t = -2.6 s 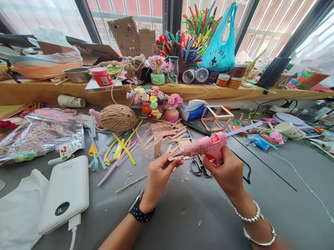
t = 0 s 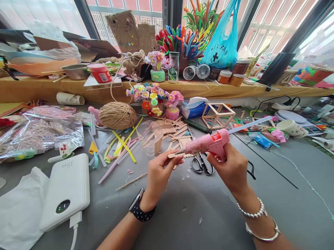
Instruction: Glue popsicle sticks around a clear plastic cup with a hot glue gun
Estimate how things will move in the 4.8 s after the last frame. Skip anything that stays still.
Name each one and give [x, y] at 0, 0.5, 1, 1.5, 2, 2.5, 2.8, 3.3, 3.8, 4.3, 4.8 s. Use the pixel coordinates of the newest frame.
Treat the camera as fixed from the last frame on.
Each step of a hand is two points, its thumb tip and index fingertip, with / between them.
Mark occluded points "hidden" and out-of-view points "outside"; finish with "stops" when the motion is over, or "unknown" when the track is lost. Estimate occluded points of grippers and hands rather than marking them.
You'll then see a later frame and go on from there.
pink hot glue gun: [211, 142] [213, 142] [213, 141] [214, 141] [216, 140] [217, 140] [218, 139] [219, 138] [220, 137] [222, 136] [223, 136]
wooden popsicle stick: [178, 155] [177, 154] [176, 153] [175, 152] [175, 152] [175, 153] [175, 152] stops
left hand: [180, 156]/[181, 152] [180, 156]/[180, 151] [178, 155]/[178, 150] [177, 154]/[177, 148] [176, 155]/[176, 149] [177, 155]/[177, 149] [177, 155]/[177, 148] [174, 155]/[175, 148] stops
right hand: [213, 151]/[217, 154] [215, 151]/[219, 155] [216, 151]/[219, 154] [217, 150]/[222, 155] [218, 149]/[222, 153] [220, 148]/[224, 153] [221, 148]/[225, 153] [223, 148]/[225, 152] [224, 147]/[226, 151] [226, 146]/[228, 150] [228, 146]/[230, 150]

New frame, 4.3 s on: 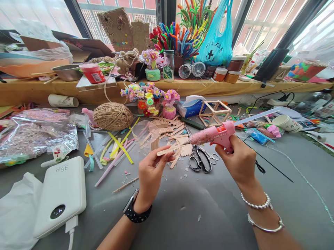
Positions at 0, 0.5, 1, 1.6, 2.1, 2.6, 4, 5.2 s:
pink hot glue gun: [218, 134] [219, 134] [219, 133] [219, 133] [227, 130] [225, 139] [228, 140] [228, 140]
wooden popsicle stick: [170, 150] [169, 150] [169, 149] [169, 150] [169, 150] [170, 150] [186, 156] [188, 154]
left hand: [170, 153]/[170, 147] [170, 152]/[169, 147] [168, 152]/[169, 146] [168, 152]/[169, 146] [169, 153]/[169, 147] [169, 154]/[170, 148] [181, 158]/[183, 154] [184, 160]/[183, 157]
right hand: [223, 143]/[224, 148] [224, 144]/[226, 147] [224, 143]/[226, 147] [224, 143]/[225, 146] [221, 138]/[231, 144] [221, 143]/[231, 143] [188, 159]/[185, 156] [189, 157]/[187, 156]

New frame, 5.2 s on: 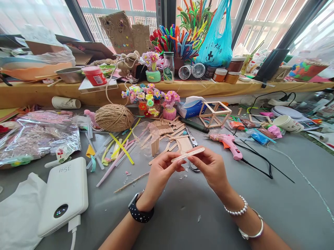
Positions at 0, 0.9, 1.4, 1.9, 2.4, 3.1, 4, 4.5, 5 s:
wooden popsicle stick: [188, 154] [189, 154] [189, 154] [196, 149] [205, 149] [193, 151] [188, 158] [182, 161] [179, 167]
clear plastic cup with popsicle sticks: [151, 141] [151, 141] [151, 141] [151, 141] [169, 145] [178, 146] [181, 148] [177, 149] [177, 149]
left hand: [184, 160]/[183, 157] [187, 163]/[187, 162] [187, 163]/[188, 163] [154, 147]/[150, 134] [159, 147]/[157, 151] [167, 150]/[169, 147] [172, 152]/[173, 148] [168, 159]/[173, 154] [173, 164]/[178, 163]
right hand: [189, 157]/[187, 157] [188, 158]/[187, 158] [187, 159]/[185, 160] [196, 153]/[195, 152] [203, 151]/[201, 148] [204, 155]/[198, 150] [200, 162]/[193, 161] [192, 166]/[187, 165] [188, 171]/[184, 171]

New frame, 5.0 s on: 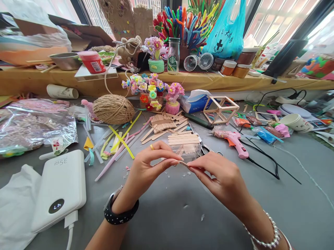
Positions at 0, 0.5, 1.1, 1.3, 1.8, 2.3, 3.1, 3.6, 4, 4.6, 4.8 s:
wooden popsicle stick: [184, 164] [184, 167] [184, 169] [182, 167] [182, 164] [182, 163] [177, 161] [179, 165] [179, 170] [177, 173] [180, 167]
left hand: [177, 161]/[183, 160] [177, 158]/[182, 162] [171, 153]/[174, 159] [170, 151]/[173, 156] [168, 150]/[171, 155] [167, 146]/[168, 152] [159, 143]/[162, 146] [161, 146]/[163, 156] [162, 152]/[167, 159] [162, 155]/[167, 166] [155, 147]/[161, 154]
right hand: [194, 169]/[189, 169] [192, 174]/[187, 173] [189, 172]/[186, 175] [189, 171]/[187, 174] [189, 169]/[188, 174] [188, 167]/[186, 176] [204, 149]/[200, 160] [186, 176]/[188, 184] [185, 182]/[187, 187] [188, 185]/[188, 188] [189, 177]/[189, 179]

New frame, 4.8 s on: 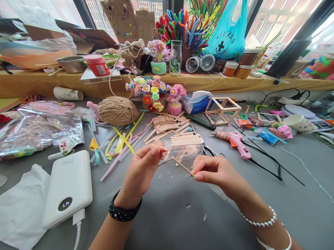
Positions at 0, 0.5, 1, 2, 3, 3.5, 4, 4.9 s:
wooden popsicle stick: [184, 167] [187, 150] stops
left hand: [160, 148]/[165, 155] [165, 141]/[157, 145] [173, 147]/[161, 150] [173, 148]/[165, 153] [172, 148]/[170, 140] [171, 147]/[170, 139] [178, 151]/[169, 135] [175, 147]/[165, 132]
right hand: [192, 178]/[192, 179] [203, 149]/[200, 148] [205, 151]/[201, 150] [205, 151]/[201, 150] [204, 152]/[200, 151] [204, 152]/[201, 150] [203, 152]/[200, 150] [199, 153]/[202, 134]

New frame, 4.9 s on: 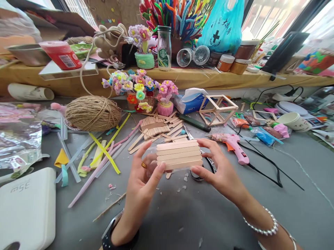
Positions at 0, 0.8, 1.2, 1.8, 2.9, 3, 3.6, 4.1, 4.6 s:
wooden popsicle stick: [181, 165] [175, 162] [174, 163] [178, 168] [183, 178] [185, 181] [183, 188] stops
clear plastic cup with popsicle sticks: [176, 156] [170, 153] [168, 153] [174, 158] [179, 165] [182, 167] [179, 175] stops
left hand: [164, 162]/[152, 141] [156, 161]/[142, 140] [155, 160]/[142, 140] [157, 165]/[145, 144] [165, 184]/[164, 172] [166, 181]/[157, 154] [172, 190]/[165, 167] [173, 191]/[172, 184] [174, 191]/[172, 188]
right hand: [193, 167]/[197, 141] [228, 146]/[230, 152] [212, 151]/[201, 137] [200, 158]/[192, 141] [202, 183]/[205, 139] [202, 186]/[206, 140] [198, 190]/[198, 151] [197, 193]/[195, 161] [197, 192]/[194, 161]

